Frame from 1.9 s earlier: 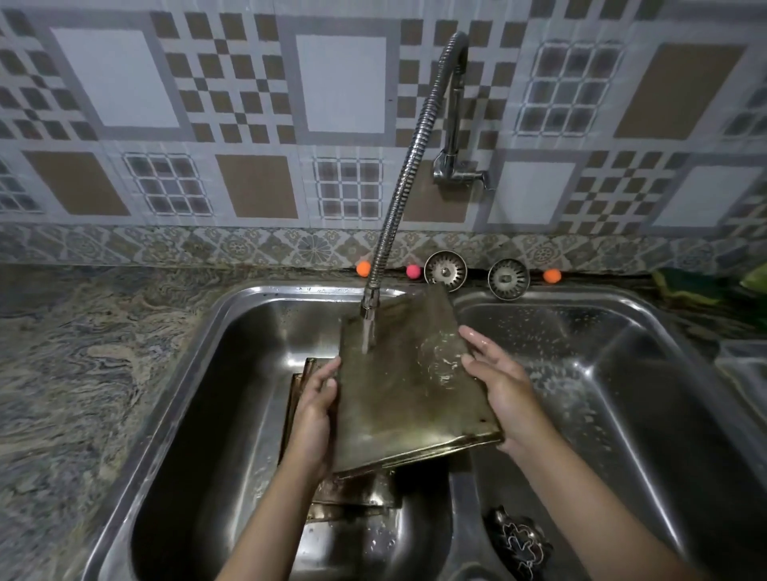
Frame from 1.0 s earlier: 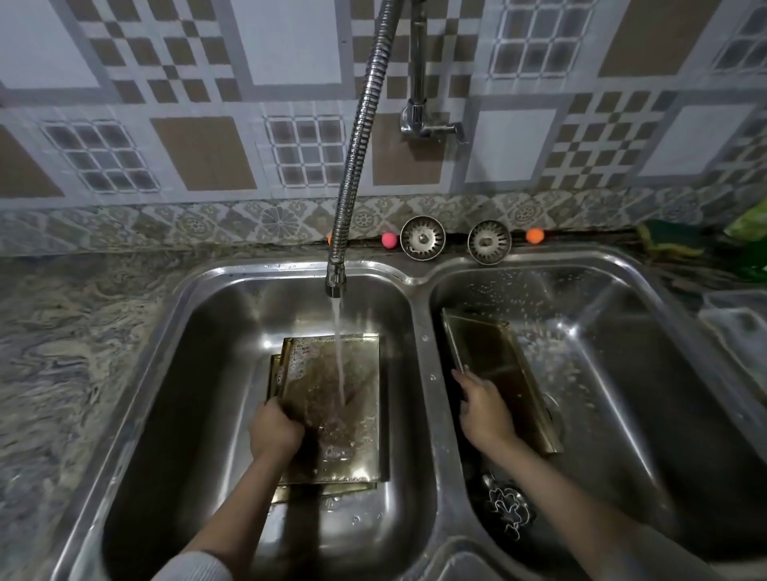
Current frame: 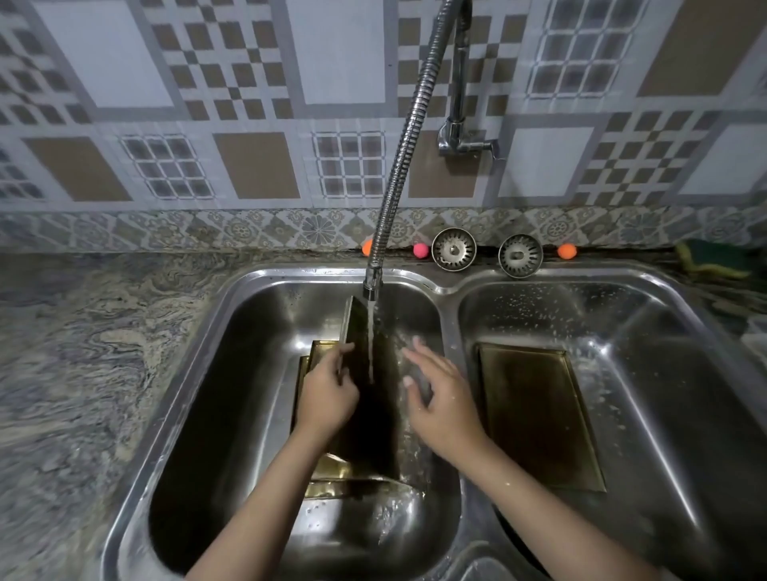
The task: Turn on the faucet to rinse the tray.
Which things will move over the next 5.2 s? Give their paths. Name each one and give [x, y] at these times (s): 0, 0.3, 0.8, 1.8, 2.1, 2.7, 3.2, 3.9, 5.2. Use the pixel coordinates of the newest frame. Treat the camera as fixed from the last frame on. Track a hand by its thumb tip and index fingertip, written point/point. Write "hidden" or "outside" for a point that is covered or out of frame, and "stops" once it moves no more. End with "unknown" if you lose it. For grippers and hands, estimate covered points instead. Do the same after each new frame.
tarnished metal baking tray: [366, 401] [364, 385] [388, 389] [368, 379] [400, 391] [357, 372] [318, 357] [391, 371] [402, 396]
left hand: [342, 373]/[353, 346] [313, 373]/[322, 347] [320, 376]/[324, 351] [306, 373]/[307, 352] [334, 378]/[340, 358] [300, 381]/[304, 365] [336, 340]/[345, 322] [346, 371]/[328, 341] [361, 371]/[353, 345]
right hand: [404, 378]/[400, 345] [355, 374]/[367, 337] [372, 329]/[384, 294] [338, 410]/[324, 362] [341, 359]/[347, 316] [415, 358]/[401, 333] [348, 387]/[340, 357] [338, 387]/[331, 334] [369, 331]/[376, 293]

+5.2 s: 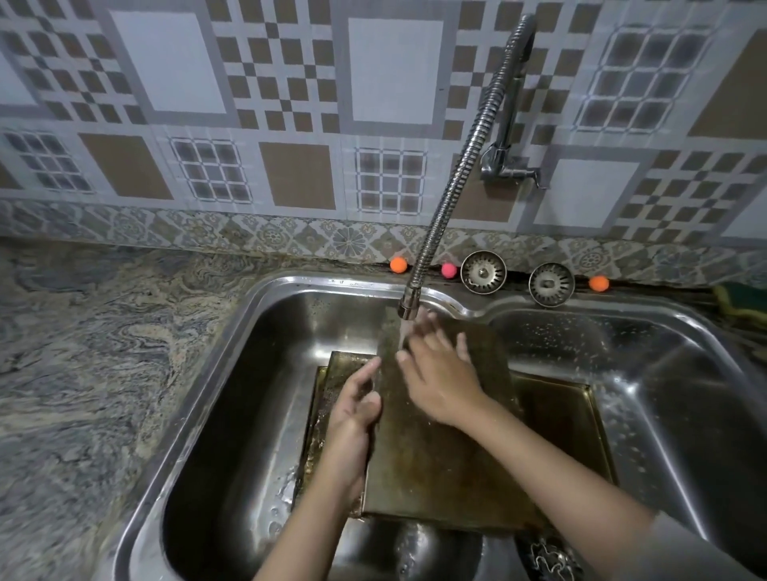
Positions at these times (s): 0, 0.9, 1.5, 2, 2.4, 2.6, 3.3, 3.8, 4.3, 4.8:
tarnished metal baking tray: [446, 425] [415, 399] [627, 388] [564, 441] [553, 443] stops
tarnished metal baking tray: [342, 419] [360, 423] [367, 424] [366, 426] [373, 422] [380, 418] [428, 430] [449, 416] [423, 385] [385, 392]
left hand: [393, 391]/[384, 363] [334, 391]/[332, 355] [352, 441]/[343, 435] [321, 444]/[319, 437] [327, 427]/[326, 415] [345, 409]/[353, 392] [355, 411]/[367, 386] [375, 405]/[380, 381] [355, 384]/[359, 361] [325, 391]/[326, 366]
right hand: [400, 349]/[408, 312] [470, 385]/[468, 355] [618, 369]/[628, 315] [519, 460]/[506, 410] [525, 425]/[537, 396] [524, 393]/[533, 363] [409, 379]/[427, 346] [390, 369]/[403, 326] [361, 405]/[352, 357] [384, 430]/[365, 384]

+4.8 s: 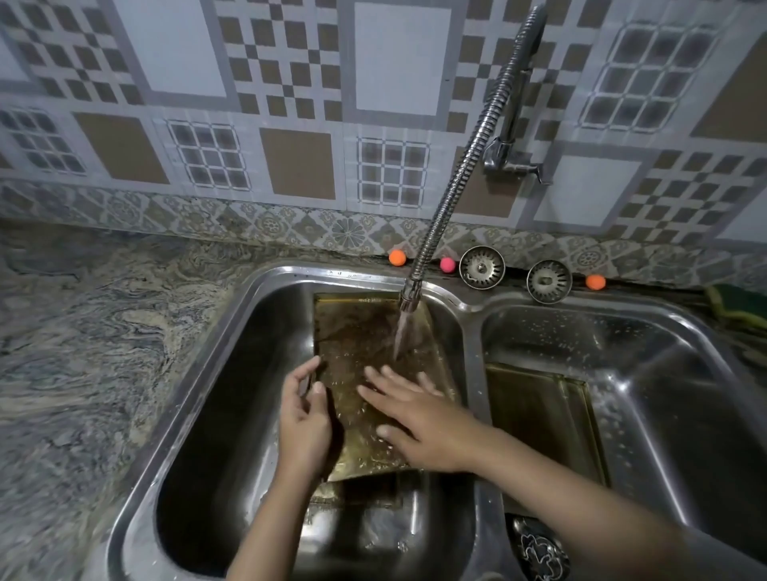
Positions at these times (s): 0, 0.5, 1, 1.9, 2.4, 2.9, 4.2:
tarnished metal baking tray: [381, 383] [396, 381] [365, 380] [433, 387] [434, 408] [431, 405] [382, 378]
left hand: [320, 382]/[322, 357] [335, 393]/[341, 372] [363, 355]/[361, 335] [370, 381]/[366, 348] [386, 400]/[374, 360] [379, 391]/[367, 358] [324, 380]/[321, 347]
right hand: [378, 421]/[361, 376] [454, 378]/[449, 348] [376, 410]/[366, 372] [441, 338]/[452, 302] [430, 330]/[444, 300] [417, 341]/[426, 306] [435, 404]/[445, 355]

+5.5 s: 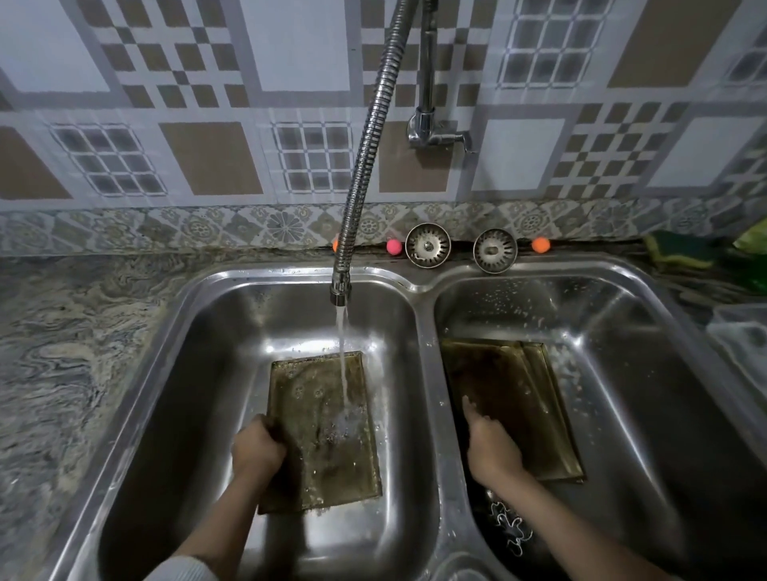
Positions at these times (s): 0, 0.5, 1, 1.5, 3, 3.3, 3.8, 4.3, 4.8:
tarnished metal baking tray: [503, 407] [498, 422] stops
tarnished metal baking tray: [321, 431] [319, 410] [311, 394] [307, 381] [306, 377] [282, 356] [315, 366] [383, 355] [335, 390]
left hand: [273, 448]/[273, 431] [295, 398]/[303, 376] [295, 381]/[302, 352] [245, 379]/[245, 355] [265, 374]/[262, 352] [273, 358]/[270, 337] [269, 379]/[264, 359] [335, 357]/[331, 338] [310, 377]/[296, 337]
right hand: [478, 443]/[467, 390] [457, 368]/[467, 329] [325, 423]/[332, 372] [277, 426]/[254, 369] [344, 385]/[366, 339] [326, 330]/[348, 302] [390, 359]/[379, 335] [415, 345]/[414, 310] [302, 454]/[300, 387]

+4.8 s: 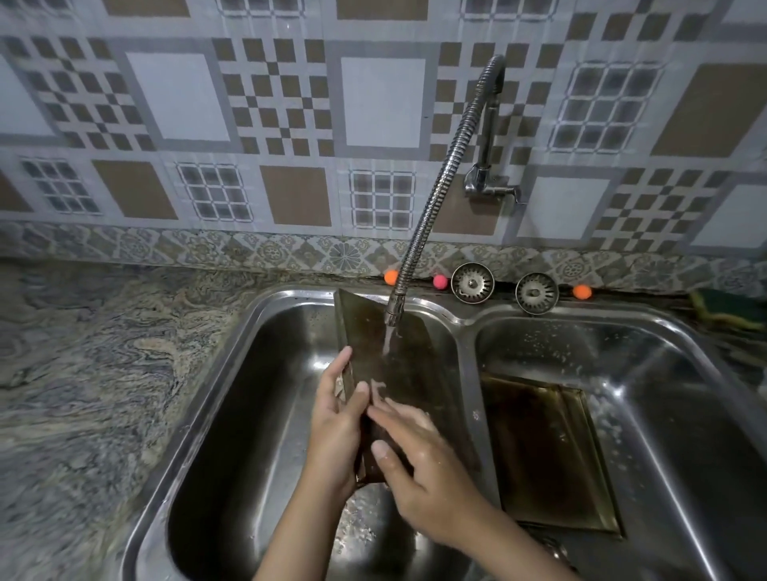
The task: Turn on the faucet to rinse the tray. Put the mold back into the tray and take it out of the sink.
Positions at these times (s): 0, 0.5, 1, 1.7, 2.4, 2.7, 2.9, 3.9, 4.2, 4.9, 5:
tarnished metal baking tray: [401, 389] [438, 384] [416, 380] [447, 425] [412, 392] [392, 393] [432, 405] [527, 419] [543, 449] [552, 436] [552, 436]
left hand: [368, 385]/[359, 348] [394, 395]/[376, 356] [366, 386]/[363, 349] [402, 408]/[392, 374] [358, 397]/[356, 360] [326, 402]/[322, 367] [364, 410]/[363, 380] [505, 434]/[475, 395] [506, 438]/[474, 397] [537, 386]/[520, 355] [513, 330]/[509, 305]
right hand: [366, 445]/[362, 391] [378, 397]/[372, 344] [379, 395]/[375, 345] [431, 344]/[447, 317] [373, 420]/[368, 367] [455, 385]/[452, 365] [490, 382]/[459, 389] [516, 453]/[505, 430] [485, 451]/[480, 451] [530, 349]/[523, 332] [543, 292]/[537, 273]

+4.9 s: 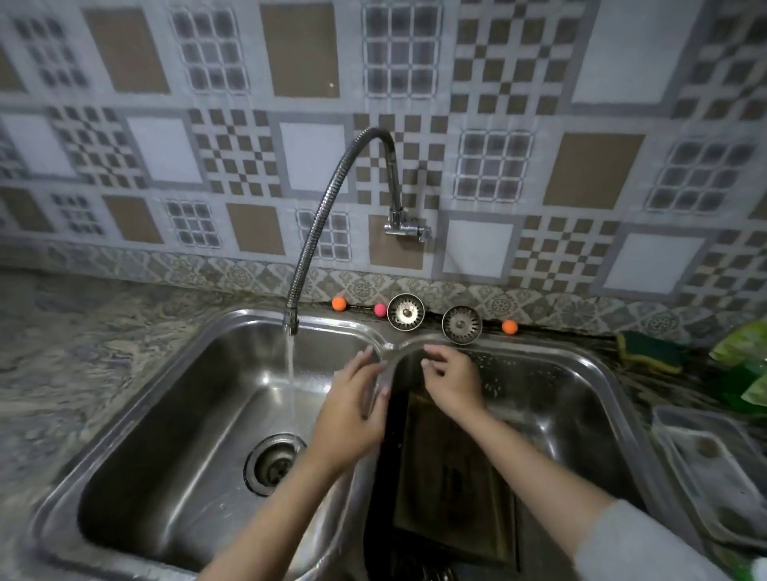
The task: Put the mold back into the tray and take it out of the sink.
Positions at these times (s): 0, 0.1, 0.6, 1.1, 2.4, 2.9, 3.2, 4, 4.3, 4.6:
tarnished metal baking tray: [449, 477] [449, 477] [449, 477] [449, 477] [449, 477] [449, 477] [449, 477] [461, 452] [483, 453] [484, 453]
bunch of metal cookie molds: hidden hidden hidden hidden outside [438, 576] [459, 493] [448, 502] [476, 506] [476, 506]
chrome faucet lever handle: [424, 232] [424, 232] [423, 224] [426, 208] stops
left hand: [389, 386]/[389, 361] [355, 331]/[360, 313] [308, 271]/[311, 246] [303, 271]/[302, 245] outside/[411, 519] outside/[441, 519] [450, 517]/[458, 449] [458, 487]/[408, 435] [471, 487]/[431, 432] [465, 485]/[419, 435]
right hand: [423, 362]/[422, 347] [429, 310]/[429, 294] [426, 229]/[420, 227] [430, 195]/[431, 187] outside/[426, 554] outside/[434, 566] [464, 524]/[449, 482] [490, 499]/[505, 470] [500, 499]/[518, 476] [505, 509]/[525, 477]

